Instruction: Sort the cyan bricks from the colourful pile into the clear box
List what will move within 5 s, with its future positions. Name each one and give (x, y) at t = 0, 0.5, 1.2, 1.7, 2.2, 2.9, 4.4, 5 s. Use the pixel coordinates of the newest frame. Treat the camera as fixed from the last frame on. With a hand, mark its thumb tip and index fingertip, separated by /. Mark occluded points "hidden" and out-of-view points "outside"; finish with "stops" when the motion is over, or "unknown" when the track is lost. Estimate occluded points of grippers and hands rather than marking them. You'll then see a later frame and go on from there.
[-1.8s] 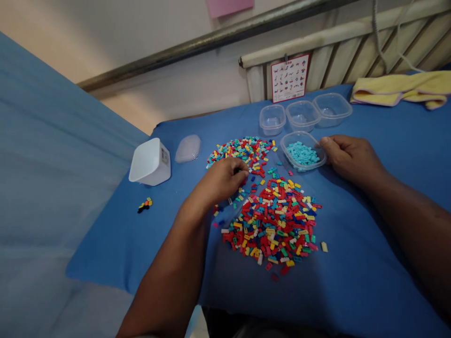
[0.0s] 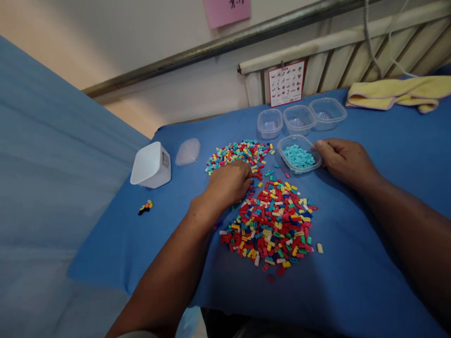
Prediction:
small cyan brick: hidden hidden (233, 174) (292, 143) hidden hidden hidden hidden
left hand: (247, 179)/(247, 180) (232, 173)/(237, 171) (233, 178)/(232, 179) (291, 149)/(290, 144) (223, 168)/(222, 169) (234, 176)/(237, 174) (213, 174)/(215, 174) (212, 181)/(219, 179)

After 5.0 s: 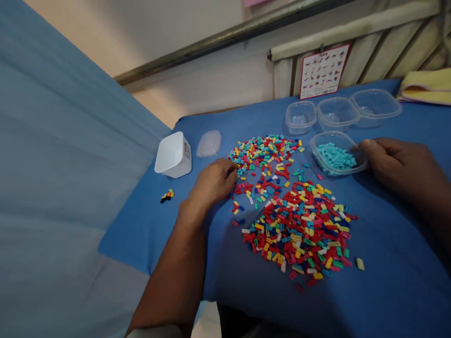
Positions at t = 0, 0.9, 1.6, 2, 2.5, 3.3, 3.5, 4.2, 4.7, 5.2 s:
few small cyan bricks: hidden hidden hidden hidden hidden (246, 173) (245, 172) (341, 139) hidden hidden
left hand: (233, 173)/(240, 172) (239, 179)/(245, 173) (242, 179)/(249, 175) (244, 181)/(254, 175) (244, 182)/(253, 181) (238, 177)/(248, 177) (244, 176)/(248, 171) (333, 145)/(348, 135) (310, 187)/(306, 169) (267, 189)/(265, 173)

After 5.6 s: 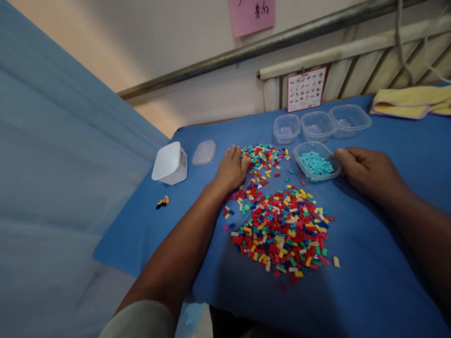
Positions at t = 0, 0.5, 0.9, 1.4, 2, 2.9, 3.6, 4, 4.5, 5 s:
left hand: (250, 160)/(239, 149) (279, 166)/(263, 150) (296, 182)/(278, 161) (282, 183)/(268, 164) (265, 199)/(253, 179) (297, 226)/(279, 195) (301, 238)/(285, 196) (254, 190)/(256, 189) (245, 193)/(244, 194) (251, 189)/(257, 187)

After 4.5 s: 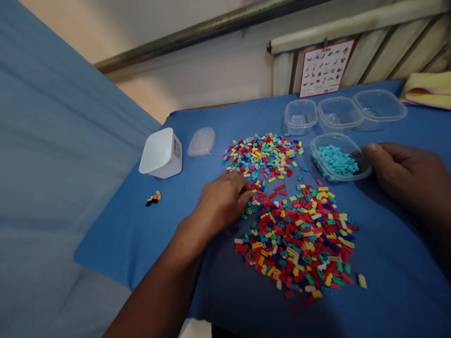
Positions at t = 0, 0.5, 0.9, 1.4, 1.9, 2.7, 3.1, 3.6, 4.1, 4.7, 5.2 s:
small cyan brick: hidden (261, 187) (259, 183) (325, 166) hidden hidden hidden hidden hidden hidden hidden
small cyan brick: hidden hidden hidden hidden hidden hidden (262, 185) (261, 174) (351, 156) hidden hidden
left hand: (249, 192)/(248, 193) (257, 188)/(263, 185) (260, 182)/(261, 185) (320, 166)/(323, 170) (264, 145)/(266, 145) (254, 181)/(260, 180) (256, 184)/(263, 184) (263, 180)/(260, 178) (344, 158)/(346, 157) (255, 162)/(258, 161) (241, 162)/(247, 161)
right hand: (364, 152)/(361, 166) (364, 150)/(359, 165) (365, 150)/(366, 169) (365, 144)/(369, 168) (364, 146)/(368, 168) (365, 150)/(358, 165) (363, 151)/(361, 167) (364, 149)/(364, 167) (364, 145)/(370, 168) stops

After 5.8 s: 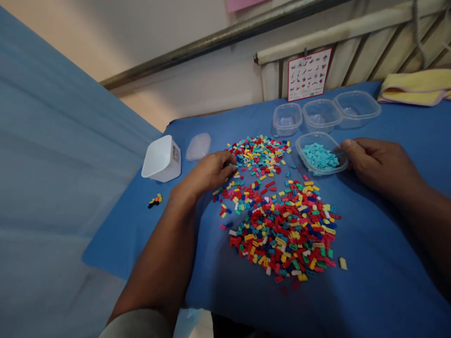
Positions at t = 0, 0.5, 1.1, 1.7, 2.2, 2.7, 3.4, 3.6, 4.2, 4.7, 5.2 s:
few small cyan bricks: hidden hidden (240, 163) (243, 159) (329, 154) (334, 151) hidden hidden hidden hidden hidden
left hand: (234, 169)/(236, 168) (239, 167)/(239, 168) (237, 168)/(243, 167) (241, 163)/(246, 158) (322, 155)/(331, 160) (329, 152)/(332, 155) (334, 151)/(334, 145) (287, 141)/(287, 143) (225, 166)/(231, 165) (229, 176)/(231, 177) (228, 180)/(235, 179)

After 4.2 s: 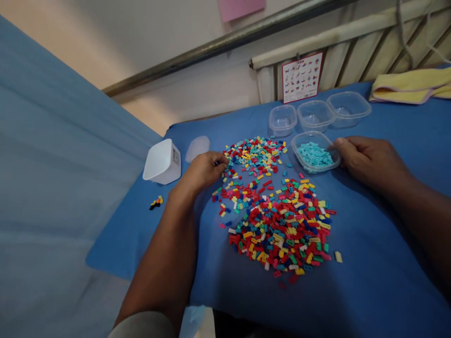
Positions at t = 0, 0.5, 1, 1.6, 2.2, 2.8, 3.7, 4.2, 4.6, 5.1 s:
few small cyan bricks: hidden hidden hidden (221, 166) (225, 172) (295, 156) hidden hidden hidden hidden
left hand: (224, 167)/(229, 166) (228, 177)/(230, 178) (227, 181)/(234, 180) (218, 169)/(220, 169) (221, 176)/(223, 177) (289, 160)/(292, 162) (226, 160)/(229, 160) (227, 170)/(230, 167) (228, 169)/(231, 170) (230, 170)/(235, 169)

